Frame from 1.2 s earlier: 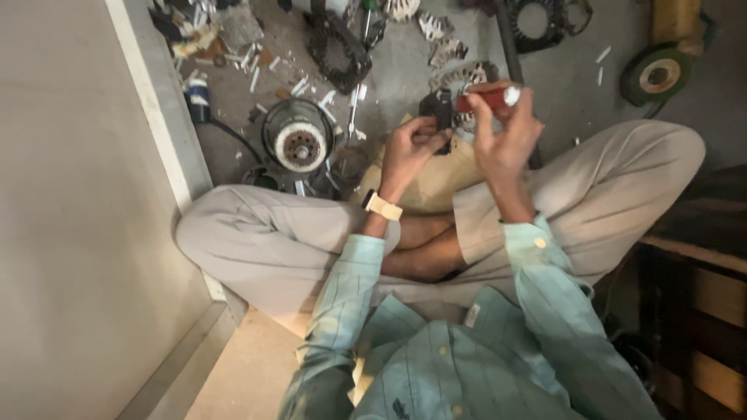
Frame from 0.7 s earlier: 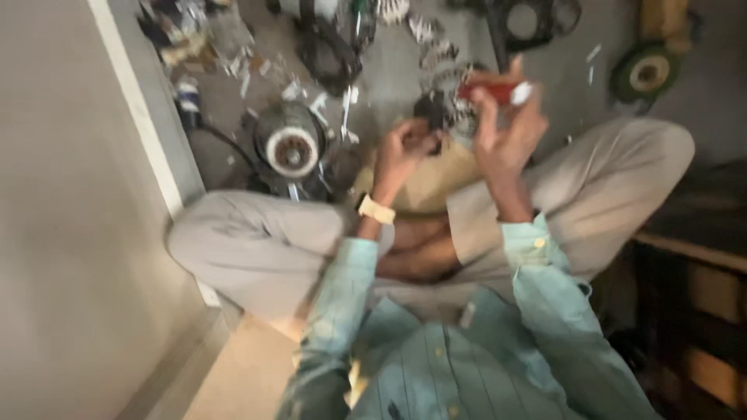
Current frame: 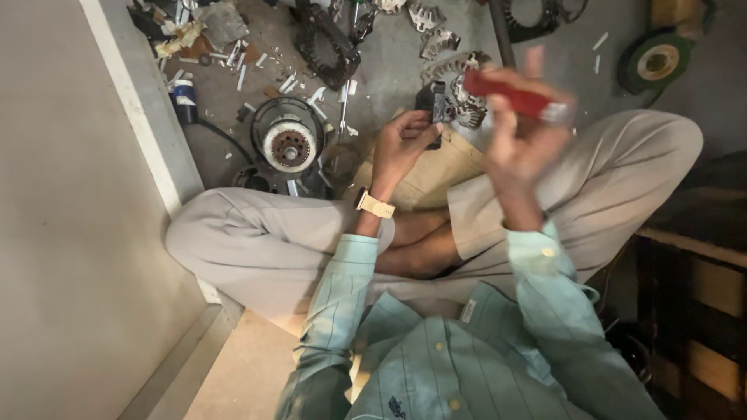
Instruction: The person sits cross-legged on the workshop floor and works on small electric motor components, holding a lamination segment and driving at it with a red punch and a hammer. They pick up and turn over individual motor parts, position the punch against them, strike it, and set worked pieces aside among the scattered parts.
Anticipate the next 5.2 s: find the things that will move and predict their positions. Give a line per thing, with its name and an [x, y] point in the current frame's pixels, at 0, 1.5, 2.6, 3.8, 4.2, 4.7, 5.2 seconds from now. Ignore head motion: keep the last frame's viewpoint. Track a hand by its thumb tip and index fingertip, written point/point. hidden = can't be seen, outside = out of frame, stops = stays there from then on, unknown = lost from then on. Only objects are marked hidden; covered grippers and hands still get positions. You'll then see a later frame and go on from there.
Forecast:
red metal punch: [516, 96] [507, 70] [486, 74] [503, 85] [505, 85] [494, 91] [489, 92]
black stator lamination stack: [434, 110] [433, 110] [439, 110] [435, 109] [435, 110] [429, 112] [412, 112]
left hand: [437, 128]/[430, 116] [438, 129]/[428, 117] [441, 134]/[430, 119] [437, 130]/[429, 117] [434, 130]/[426, 118] [424, 129]/[419, 115] [390, 118]/[391, 110]
right hand: [487, 95]/[512, 74] [488, 70]/[508, 56] [471, 70]/[477, 61] [489, 81]/[498, 70] [494, 85]/[504, 75] [483, 89]/[495, 78] [477, 90]/[489, 83]

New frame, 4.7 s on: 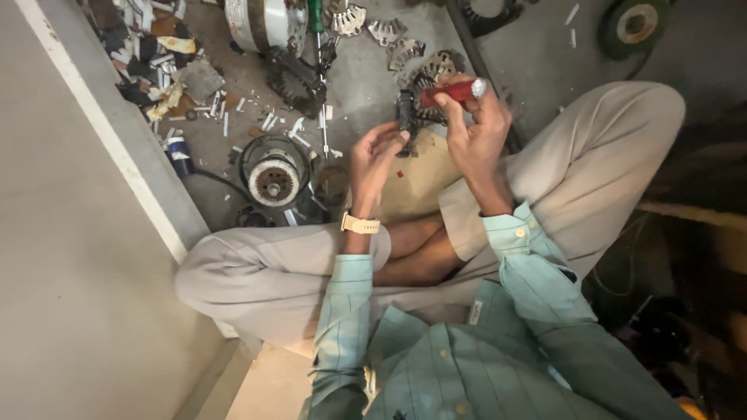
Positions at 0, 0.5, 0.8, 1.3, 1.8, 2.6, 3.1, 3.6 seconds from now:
red metal punch: [453, 92] [449, 94] [449, 95] [447, 97] [445, 98] [448, 101] [406, 124] [413, 109]
black stator lamination stack: [406, 120] [391, 123] [389, 123] [378, 125] [380, 123] [385, 118] [371, 116] [379, 116]
left hand: [403, 138]/[398, 125] [370, 133]/[371, 125] [365, 135]/[366, 127] [347, 139]/[349, 130] [349, 135]/[353, 127] [360, 134]/[364, 124] [370, 126]/[370, 118] [380, 123]/[372, 113]
right hand: [442, 92]/[451, 80] [437, 94]/[446, 86] [438, 94]/[446, 85] [434, 99]/[446, 89] [438, 98]/[442, 91] [428, 105]/[447, 99] [405, 127]/[386, 100] [419, 112]/[406, 100]

